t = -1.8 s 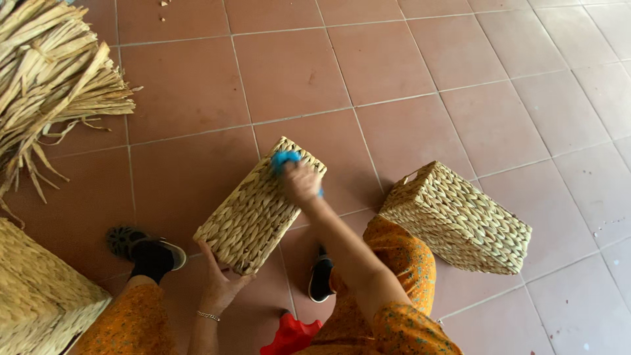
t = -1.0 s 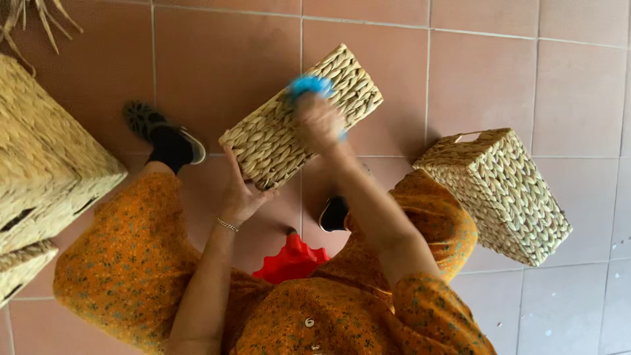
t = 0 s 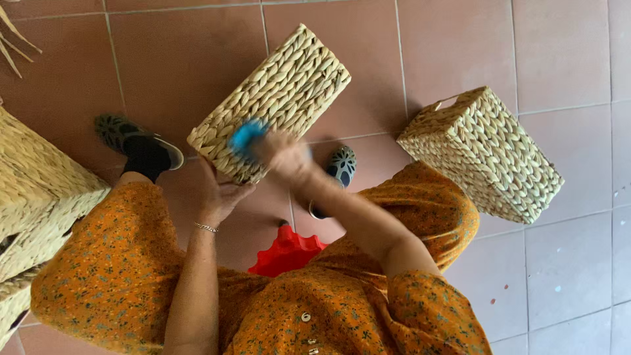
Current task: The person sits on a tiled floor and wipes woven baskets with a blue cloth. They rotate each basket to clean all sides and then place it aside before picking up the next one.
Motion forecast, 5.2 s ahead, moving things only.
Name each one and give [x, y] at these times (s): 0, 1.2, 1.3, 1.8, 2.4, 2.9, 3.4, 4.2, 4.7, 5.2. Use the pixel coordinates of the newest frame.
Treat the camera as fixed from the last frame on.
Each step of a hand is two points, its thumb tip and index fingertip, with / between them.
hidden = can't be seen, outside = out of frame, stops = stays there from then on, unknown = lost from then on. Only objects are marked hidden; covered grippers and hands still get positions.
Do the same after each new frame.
blue cloth: [251, 141] [330, 86] [286, 98] [347, 96] [271, 95] [240, 191] [303, 140] [223, 169] [326, 80] [295, 104]
woven basket: [269, 104] [269, 144] [270, 139] [270, 140] [270, 140] [271, 132] [268, 134] [269, 130] [264, 141] [275, 127]
left hand: [251, 191]/[207, 152] [207, 159]/[212, 158] [203, 158]/[213, 158] [204, 160]/[207, 153] [208, 163]/[216, 159] [207, 156]/[217, 150] [206, 155]/[215, 145] [192, 162]/[212, 154] [196, 161]/[214, 152] [215, 142]/[218, 135]
right hand: [276, 149]/[269, 144] [317, 97]/[327, 86] [286, 124]/[288, 109] [343, 96]/[343, 86] [289, 111]/[295, 108] [257, 204]/[249, 190] [299, 164]/[299, 149] [243, 179]/[224, 164] [311, 100]/[318, 90] [292, 111]/[294, 94]

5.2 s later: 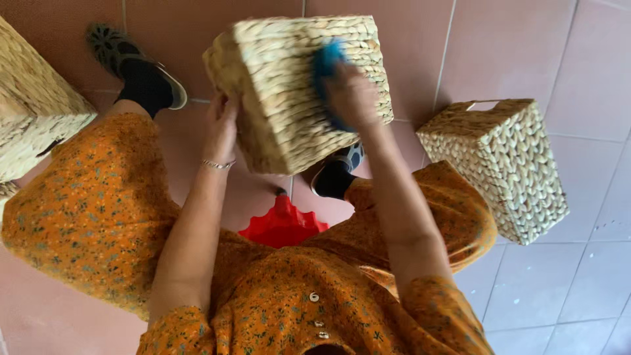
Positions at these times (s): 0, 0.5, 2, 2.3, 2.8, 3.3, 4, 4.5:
blue cloth: [329, 74] [329, 89] [400, 110] [401, 110] [401, 105] [400, 103] [369, 94] [338, 98]
woven basket: [299, 93] [298, 70] [328, 113] [326, 117] [326, 114] [328, 109] [301, 122] [280, 112]
left hand: [232, 94]/[234, 86] [289, 51]/[280, 52] [318, 108]/[319, 104] [318, 115]/[320, 110] [318, 114]/[318, 108] [299, 112]/[314, 107] [285, 112]/[290, 102] [265, 105]/[263, 93]
right hand: [324, 80]/[331, 62] [327, 116]/[337, 85] [373, 116]/[391, 91] [374, 120]/[391, 90] [373, 116]/[390, 88] [372, 111]/[393, 85] [341, 114]/[371, 85] [311, 142]/[337, 111]

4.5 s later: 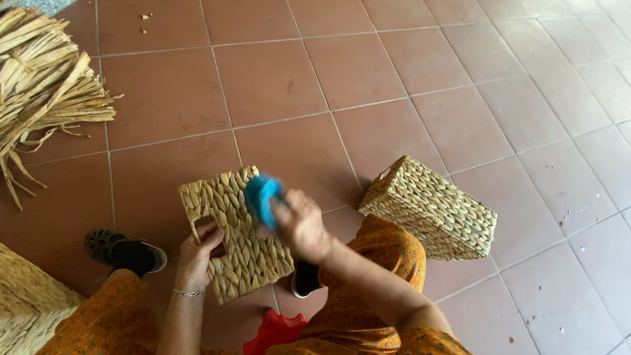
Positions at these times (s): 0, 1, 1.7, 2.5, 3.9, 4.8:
blue cloth: [263, 199] [235, 211] [236, 216] [296, 201] [366, 254] [392, 205]
woven basket: [237, 233] [233, 227] [223, 223] [186, 231] [285, 152] [303, 209]
left hand: [222, 231]/[220, 225] [217, 225]/[220, 220] [194, 213]/[210, 214] [127, 231]/[143, 224] [244, 134]/[250, 149] [253, 221]/[263, 223]
right hand: [258, 237]/[265, 207] [251, 221]/[239, 203] [250, 229]/[242, 209] [302, 197]/[308, 187] [381, 239]/[380, 236] [377, 210]/[393, 197]

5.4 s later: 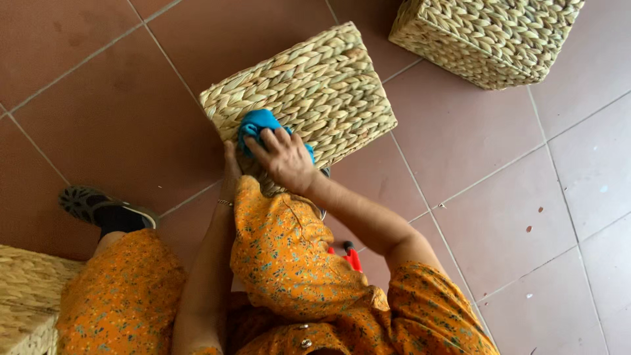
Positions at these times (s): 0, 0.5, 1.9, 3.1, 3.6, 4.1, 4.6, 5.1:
blue cloth: [260, 128] [336, 60] [284, 85] [418, 43] [370, 82] [357, 73] [354, 93] [290, 142]
woven basket: [299, 104] [307, 101] [306, 90] [291, 94] [277, 94] [292, 101] stops
left hand: [239, 143]/[252, 132] [261, 143]/[252, 123] [260, 175]/[223, 118] [263, 179]/[222, 128] [246, 170]/[234, 143] [236, 127]/[229, 108] [232, 122]/[223, 105] [245, 143]/[242, 134]
right hand: [276, 148]/[255, 133] [338, 71]/[339, 51] [303, 117]/[275, 90] [416, 37]/[427, 24] [378, 64]/[378, 54] [357, 68]/[365, 54] [356, 107]/[354, 93] [315, 158]/[301, 139]

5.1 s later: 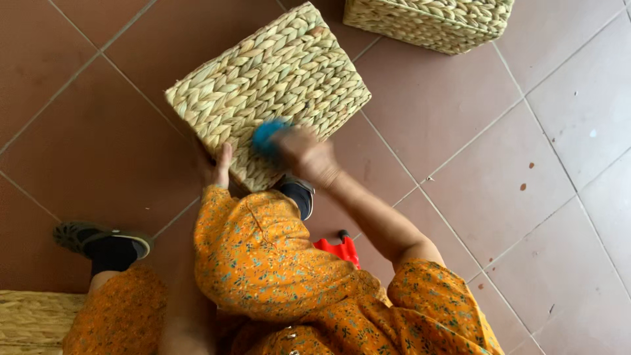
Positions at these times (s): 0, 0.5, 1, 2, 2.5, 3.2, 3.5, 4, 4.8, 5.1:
blue cloth: [271, 139] [345, 57] [186, 97] [195, 28] [276, 21] [290, 60] [256, 96] [305, 129] [354, 101] [296, 153]
woven basket: [268, 96] [234, 85] [200, 82] [194, 86] [189, 91] [183, 116] [182, 124] [218, 143] [282, 2] [200, 52]
left hand: [230, 150]/[226, 142] [141, 112]/[180, 111] [147, 147]/[169, 131] [147, 155]/[174, 134] [99, 156]/[149, 151] [77, 167]/[123, 161] [104, 175]/[152, 173] [157, 187]/[163, 175] [223, 93]/[184, 43] [155, 111]/[123, 75]
right hand: [300, 150]/[281, 134] [347, 42]/[347, 31] [221, 113]/[193, 96] [216, 41]/[212, 21] [271, 11]/outside [292, 46]/[300, 27] [250, 89]/[250, 59] [297, 121]/[292, 97] [358, 89]/[356, 73] [304, 142]/[298, 123]

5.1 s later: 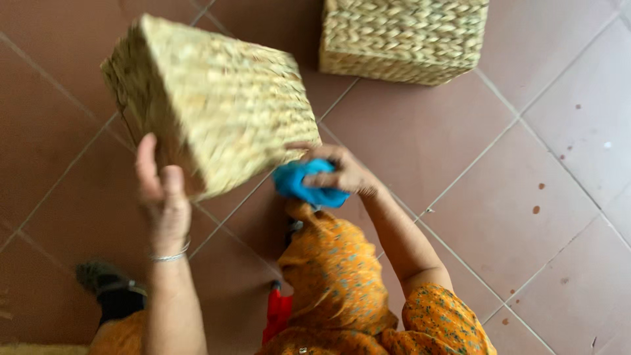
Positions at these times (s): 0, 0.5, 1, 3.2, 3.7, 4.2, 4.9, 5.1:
blue cloth: [308, 183] [287, 162] [442, 75] outside outside outside [96, 301] [146, 323]
woven basket: [212, 104] [193, 132] outside hidden hidden [221, 119] stops
woven basket: hidden hidden hidden outside outside outside [109, 289] [158, 241]
left hand: [174, 161]/[148, 132] [178, 195]/[150, 181] [244, 61]/[198, 10] outside outside unknown
right hand: [314, 173]/[308, 155] [287, 154]/[283, 141] [459, 67]/[468, 32] outside outside outside [133, 307]/[86, 308] [166, 319]/[137, 335]

